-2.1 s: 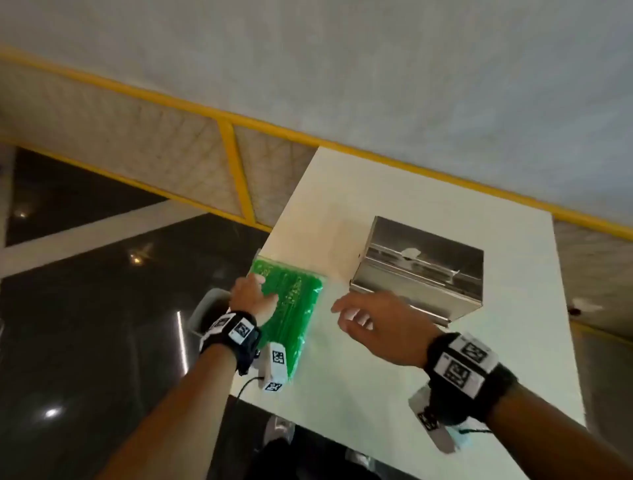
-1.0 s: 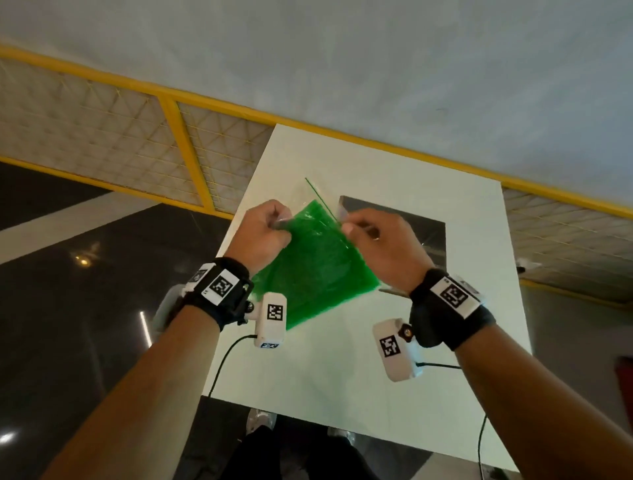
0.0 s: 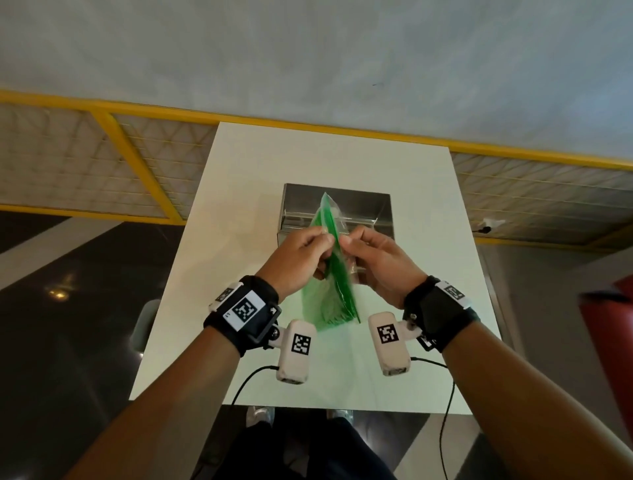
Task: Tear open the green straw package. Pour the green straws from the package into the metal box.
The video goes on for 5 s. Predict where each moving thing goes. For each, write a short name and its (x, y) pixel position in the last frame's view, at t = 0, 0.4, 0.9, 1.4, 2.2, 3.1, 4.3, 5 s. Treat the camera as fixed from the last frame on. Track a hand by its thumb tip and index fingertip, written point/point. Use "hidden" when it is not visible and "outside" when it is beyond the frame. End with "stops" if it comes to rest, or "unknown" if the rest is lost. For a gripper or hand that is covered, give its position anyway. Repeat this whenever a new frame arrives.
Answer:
clear plastic zip bag: (332, 271) (334, 263) (335, 265) (340, 250) (338, 217) (332, 209) (322, 208) (339, 198)
bunch of green straws: (333, 277) (334, 265) (332, 268) (336, 254) (336, 219) (335, 209) (321, 200) (344, 194)
left hand: (329, 235)/(326, 255) (301, 238)/(298, 256) (290, 236)/(275, 237) (329, 233)/(315, 204) (341, 216)/(326, 192) (330, 186)/(321, 183) (326, 194)/(323, 200) (360, 178)/(344, 156)
right hand: (340, 238)/(348, 250) (372, 219)/(373, 228) (388, 223)/(394, 215) (373, 222)/(362, 213) (363, 207)/(345, 199) (328, 216)/(332, 194) (316, 213)/(317, 191) (320, 213)/(313, 219)

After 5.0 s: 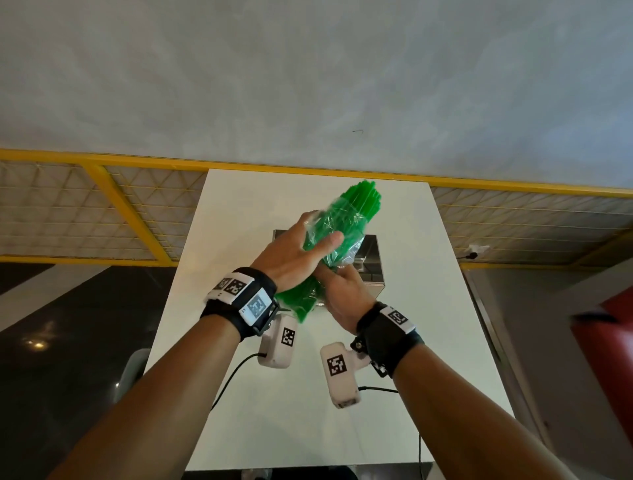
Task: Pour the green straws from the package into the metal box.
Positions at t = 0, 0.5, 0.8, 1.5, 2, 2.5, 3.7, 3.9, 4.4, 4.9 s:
clear plastic zip bag: (326, 249) (314, 260) (310, 262) (308, 250) (305, 250) (308, 249) (312, 246) (310, 243) (304, 242) (302, 242)
bunch of green straws: (331, 245) (322, 257) (320, 261) (320, 252) (317, 252) (318, 249) (322, 247) (321, 247) (317, 249) (316, 249)
left hand: (345, 233)/(330, 209) (310, 241)/(308, 234) (306, 252)/(314, 241) (321, 241)/(324, 239) (309, 241)/(318, 233) (315, 223)/(303, 241) (295, 234)/(312, 225) (292, 227)/(302, 231) (291, 224)/(298, 233) (300, 225)/(306, 231)
right hand: (309, 264)/(303, 270) (307, 267)/(278, 266) (300, 278)/(279, 268) (300, 248)/(285, 239) (299, 251)/(289, 247) (292, 252)/(277, 248) (287, 248)/(271, 242) (288, 244)/(274, 245) (285, 240)/(301, 278) (283, 244)/(307, 251)

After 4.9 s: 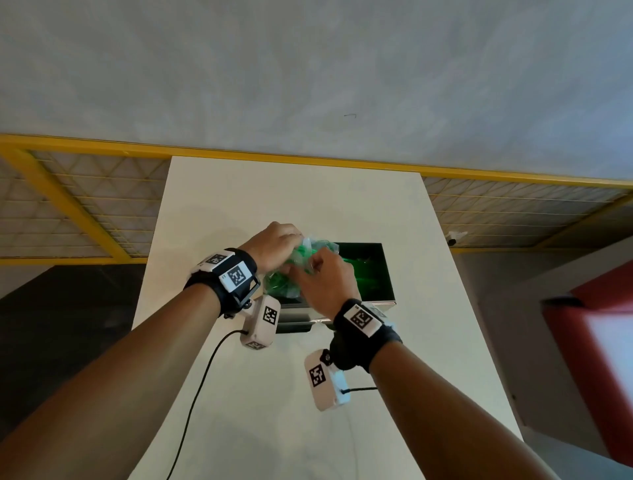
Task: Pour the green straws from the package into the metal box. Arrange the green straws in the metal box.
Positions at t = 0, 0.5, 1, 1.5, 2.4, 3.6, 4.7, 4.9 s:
clear plastic zip bag: (302, 259) (291, 258) (287, 257) (286, 259) (284, 262) (256, 251) (189, 249) (179, 270)
bunch of green straws: (318, 267) (325, 268) (324, 269) (328, 271) (317, 278) (304, 271) stops
left hand: (298, 238)/(303, 243) (279, 254)/(288, 241) (277, 258)/(299, 234) (279, 263)/(289, 244) (266, 252)/(278, 243) (228, 222)/(232, 214) (160, 252)/(154, 239) (175, 273)/(156, 265)
right hand: (281, 265)/(308, 270) (273, 266)/(300, 275) (283, 267)/(291, 278) (266, 276)/(283, 271) (296, 262)/(301, 256) (306, 288)/(307, 246) stops

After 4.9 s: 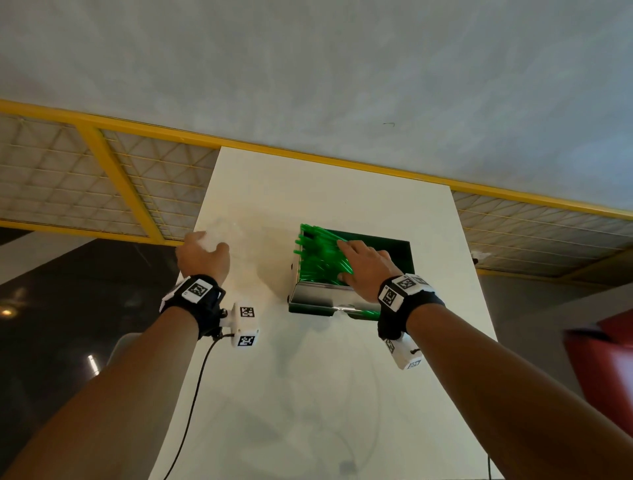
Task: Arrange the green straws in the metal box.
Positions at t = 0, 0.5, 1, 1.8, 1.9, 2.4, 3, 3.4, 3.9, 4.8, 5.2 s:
clear plastic zip bag: (226, 240) (257, 249) (233, 258) stops
bunch of green straws: (331, 257) (337, 259) (341, 259) (345, 260) (342, 259) (341, 259) (336, 260) (336, 258) (343, 263) (337, 261) (336, 264)
left hand: (221, 243)/(205, 235) (258, 246)/(241, 227) (313, 238)/(311, 221) (317, 239)/(313, 220) (313, 240)/(311, 222) (305, 227)/(311, 219) (303, 232)/(306, 219) (306, 232)/(308, 220) (301, 233)/(310, 222) (297, 225)/(304, 216) (304, 231)/(304, 216)
right hand: (337, 274)/(340, 237) (359, 282)/(359, 238) (350, 280)/(347, 252) (359, 286)/(353, 243) (356, 284)/(350, 246) (351, 279)/(350, 246) (337, 277)/(333, 245) (329, 272)/(332, 238) (373, 276)/(353, 246) (340, 270)/(337, 233) (343, 282)/(334, 245)

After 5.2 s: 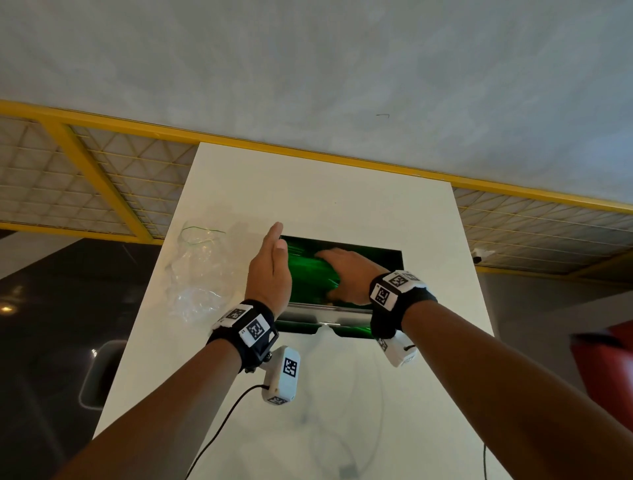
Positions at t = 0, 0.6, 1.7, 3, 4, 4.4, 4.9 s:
right hand: (326, 298)/(318, 255) (321, 295)/(322, 242) (334, 304)/(326, 252) (333, 297)/(319, 252) (347, 298)/(332, 258) (350, 285)/(344, 255) (361, 297)/(346, 270)

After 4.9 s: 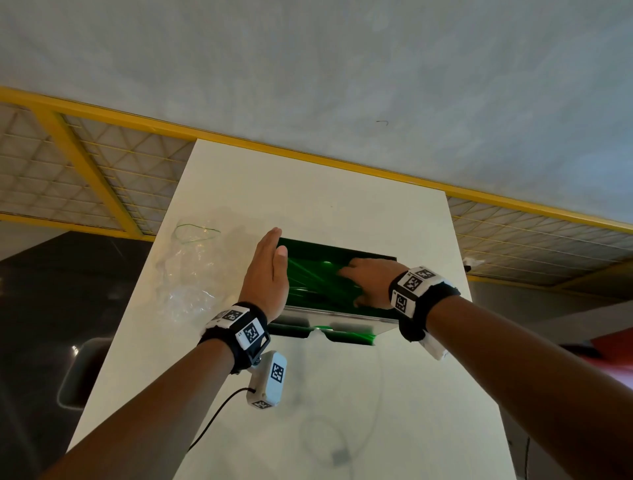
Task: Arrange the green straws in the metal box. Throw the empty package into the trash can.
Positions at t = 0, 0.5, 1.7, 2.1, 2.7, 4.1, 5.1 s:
clear plastic zip bag: (190, 273) (190, 273) (190, 273) (190, 273) (190, 273) (190, 273) (188, 258)
bunch of green straws: (324, 280) (323, 280) (324, 283) (326, 283) (323, 282) (321, 282) (313, 294)
left hand: (280, 248)/(278, 230) (279, 248)/(278, 230) (275, 248)/(279, 232) (277, 248)/(279, 232) (276, 248)/(278, 232) (276, 248)/(279, 231) (165, 260)/(190, 255)
right hand: (354, 302)/(340, 274) (353, 296)/(334, 273) (353, 302)/(335, 288) (348, 296)/(350, 280) (335, 298)/(337, 276) (338, 285)/(331, 286) (180, 313)/(182, 236)

